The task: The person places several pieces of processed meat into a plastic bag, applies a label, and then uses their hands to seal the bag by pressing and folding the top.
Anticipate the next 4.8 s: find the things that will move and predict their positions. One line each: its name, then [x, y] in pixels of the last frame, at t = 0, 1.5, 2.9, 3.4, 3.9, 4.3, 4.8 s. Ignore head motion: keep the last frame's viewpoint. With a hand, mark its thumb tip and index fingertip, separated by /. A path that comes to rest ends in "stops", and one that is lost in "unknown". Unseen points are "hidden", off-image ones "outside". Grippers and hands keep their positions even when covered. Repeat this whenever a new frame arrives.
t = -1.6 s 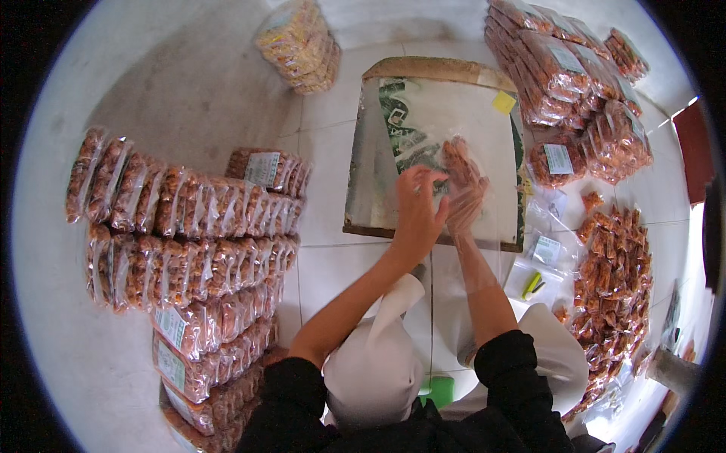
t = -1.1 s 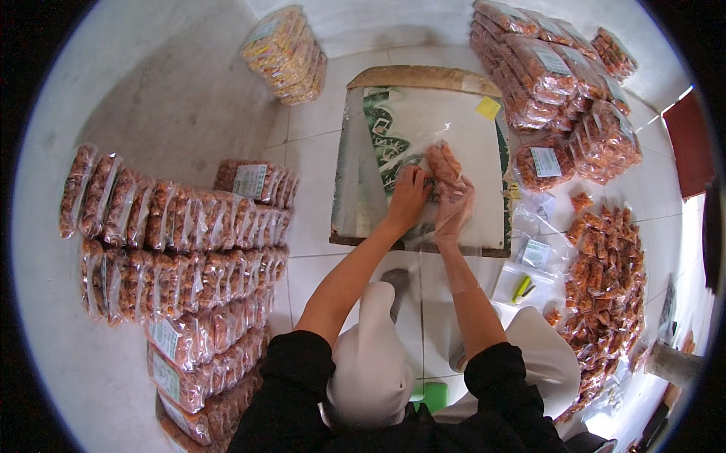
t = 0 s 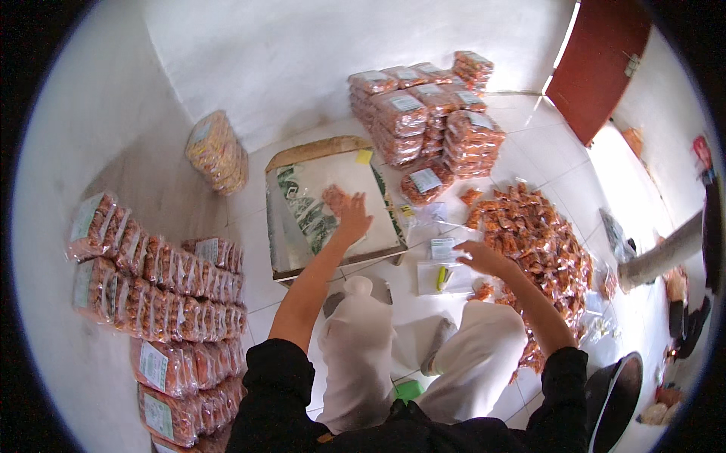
bunch of orange-brown food packets: hidden [495, 290] [404, 203] [394, 203] [396, 215] [399, 231] [428, 271]
left hand: [369, 214]/[361, 190] [487, 299]/[493, 276] [395, 184]/[390, 179] [385, 181]/[372, 172] [385, 186]/[382, 184] [378, 198]/[384, 200] [377, 281]/[365, 267]
right hand: [457, 261]/[453, 248] [500, 292]/[503, 287] [412, 227]/[422, 203] [393, 237]/[409, 193] [390, 241]/[405, 204] [394, 250]/[409, 220] [431, 269]/[432, 269]

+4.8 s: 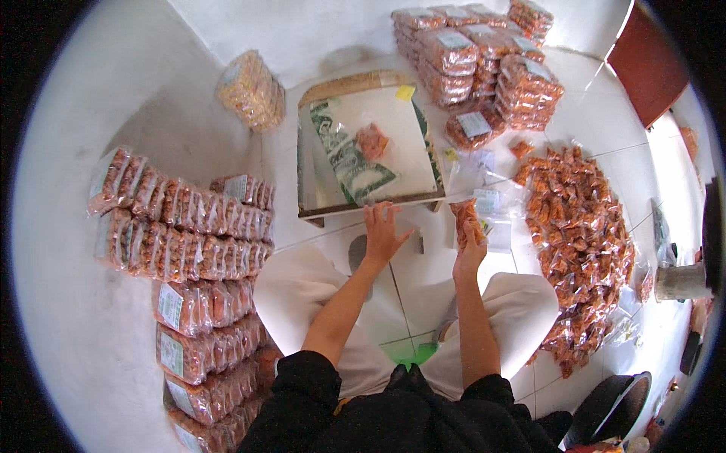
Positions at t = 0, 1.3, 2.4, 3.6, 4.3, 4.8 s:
large clear plastic bag: [375, 165] [373, 163] [367, 168] [369, 180] [379, 171] [379, 164]
bunch of orange-brown food packets: [466, 223] [423, 218] [385, 216] [356, 170] [363, 147] [358, 150]
left hand: [410, 225]/[398, 209] [393, 204]/[388, 204] [370, 198]/[358, 206] [356, 189]/[342, 186] [362, 199]/[349, 178] [361, 189]/[351, 176]
right hand: [469, 220]/[470, 222] [425, 221]/[432, 215] [396, 210]/[386, 204] [365, 180]/[363, 173] [359, 161]/[377, 146] [387, 189]/[387, 165]

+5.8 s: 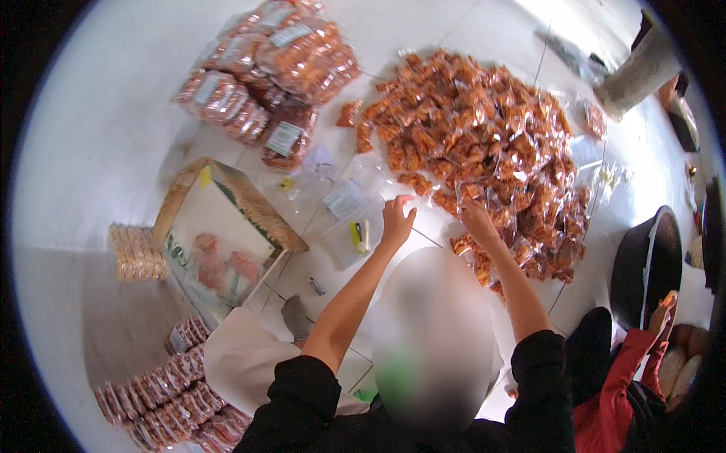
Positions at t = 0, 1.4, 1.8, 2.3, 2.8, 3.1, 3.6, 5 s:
large clear plastic bag: [222, 266] [222, 266] [222, 266] [222, 266] [222, 266] [222, 266] [222, 266] [239, 264]
bunch of orange-brown food packets: hidden [285, 244] [217, 271] [199, 290] [201, 291] [211, 286] [322, 274] [223, 280]
left hand: [413, 213]/[410, 199] [254, 238]/[272, 222] [163, 289]/[175, 259] [166, 287]/[175, 276] [168, 291]/[173, 281] [171, 291]/[186, 275] [287, 286]/[244, 289] [212, 279]/[208, 274]
right hand: [462, 216]/[461, 205] [276, 250]/[276, 191] [200, 295]/[198, 255] [195, 323]/[173, 296] [200, 321]/[173, 298] [211, 317]/[188, 294] [315, 269]/[315, 265] [219, 287]/[216, 275]

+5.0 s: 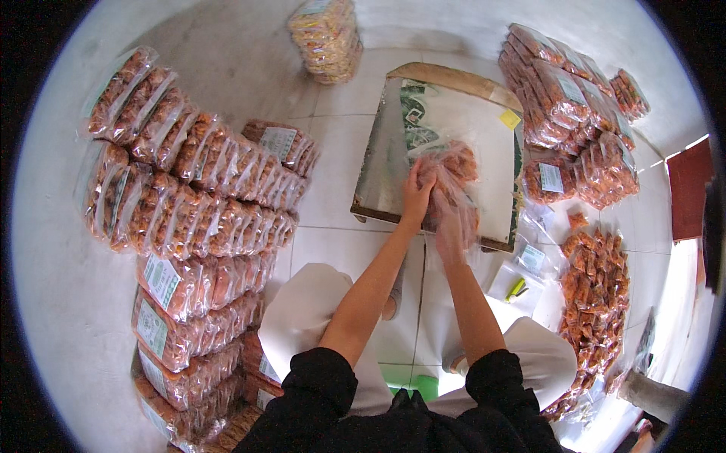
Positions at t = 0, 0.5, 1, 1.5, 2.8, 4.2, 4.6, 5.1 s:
large clear plastic bag: [450, 193] [453, 187] [448, 181] [449, 181] [452, 182] [446, 181] [444, 178] [441, 175]
bunch of orange-brown food packets: [438, 187] [436, 164] [427, 161] [429, 151] [429, 151] hidden hidden hidden
left hand: [434, 174]/[423, 159] [426, 172]/[415, 157] [430, 173]/[417, 153] [432, 180]/[421, 160] [428, 168]/[419, 166] [421, 175]/[413, 160] [425, 173]/[418, 157] [422, 172]/[412, 142]
right hand: [442, 194]/[446, 180] [428, 176]/[431, 166] [429, 178]/[435, 164] [437, 207]/[450, 186] [437, 191]/[431, 178] [466, 165]/[466, 162] [463, 167]/[467, 160] [463, 160]/[461, 157]

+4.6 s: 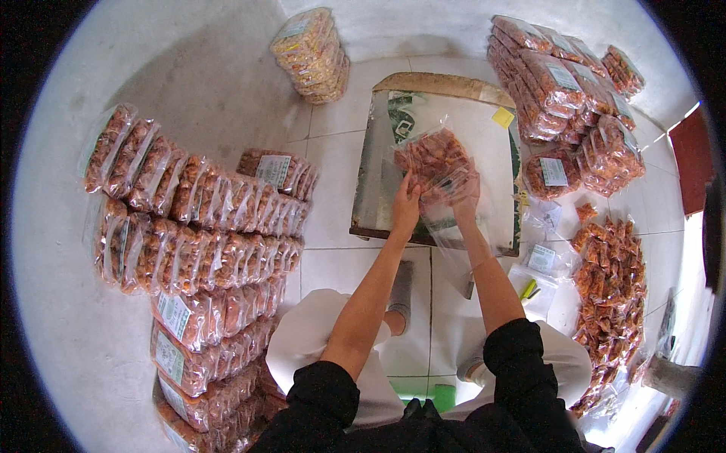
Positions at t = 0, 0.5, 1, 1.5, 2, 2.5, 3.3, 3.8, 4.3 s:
large clear plastic bag: [440, 187] [438, 183] [440, 185] [437, 181] [439, 186] [440, 194] [440, 196] [444, 197] [447, 204]
left hand: [418, 186]/[410, 171] [415, 185]/[401, 157] [417, 184]/[401, 158] [420, 181]/[400, 173] [418, 185]/[398, 170] [416, 185]/[400, 172] [420, 188]/[403, 177] [409, 170]/[391, 156] [440, 165]/[448, 146]
right hand: [456, 175]/[460, 167] [456, 167]/[454, 165] [456, 210]/[461, 191] [427, 202]/[422, 189] [431, 180]/[438, 169] [435, 206]/[438, 194] [423, 210]/[423, 188] [426, 211]/[430, 190] [441, 204]/[462, 197]

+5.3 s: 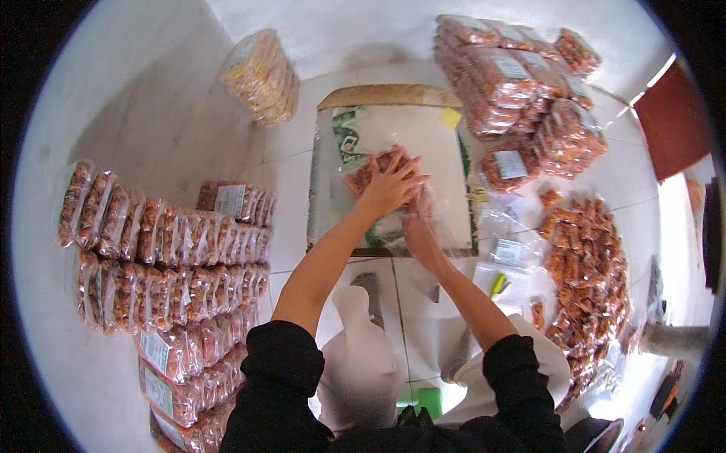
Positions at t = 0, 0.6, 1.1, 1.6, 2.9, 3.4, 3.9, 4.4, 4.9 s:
bunch of orange-brown food packets: hidden hidden hidden [553, 333] [502, 223] [480, 281] [463, 307] [442, 275] [416, 219]
left hand: [418, 193]/[431, 179] [583, 302]/[597, 289] [545, 336]/[549, 330] [548, 333]/[553, 318] [484, 242]/[490, 219] [446, 261]/[438, 219] [443, 274]/[420, 247] [427, 261]/[411, 237] [418, 275]/[405, 250]
right hand: [405, 222]/[410, 197] [606, 323]/[606, 313] [553, 354]/[558, 344] [547, 348]/[563, 335] [518, 221]/[542, 199] [498, 267]/[493, 256] [473, 290]/[467, 275] [440, 256]/[435, 245] [415, 204]/[422, 192]

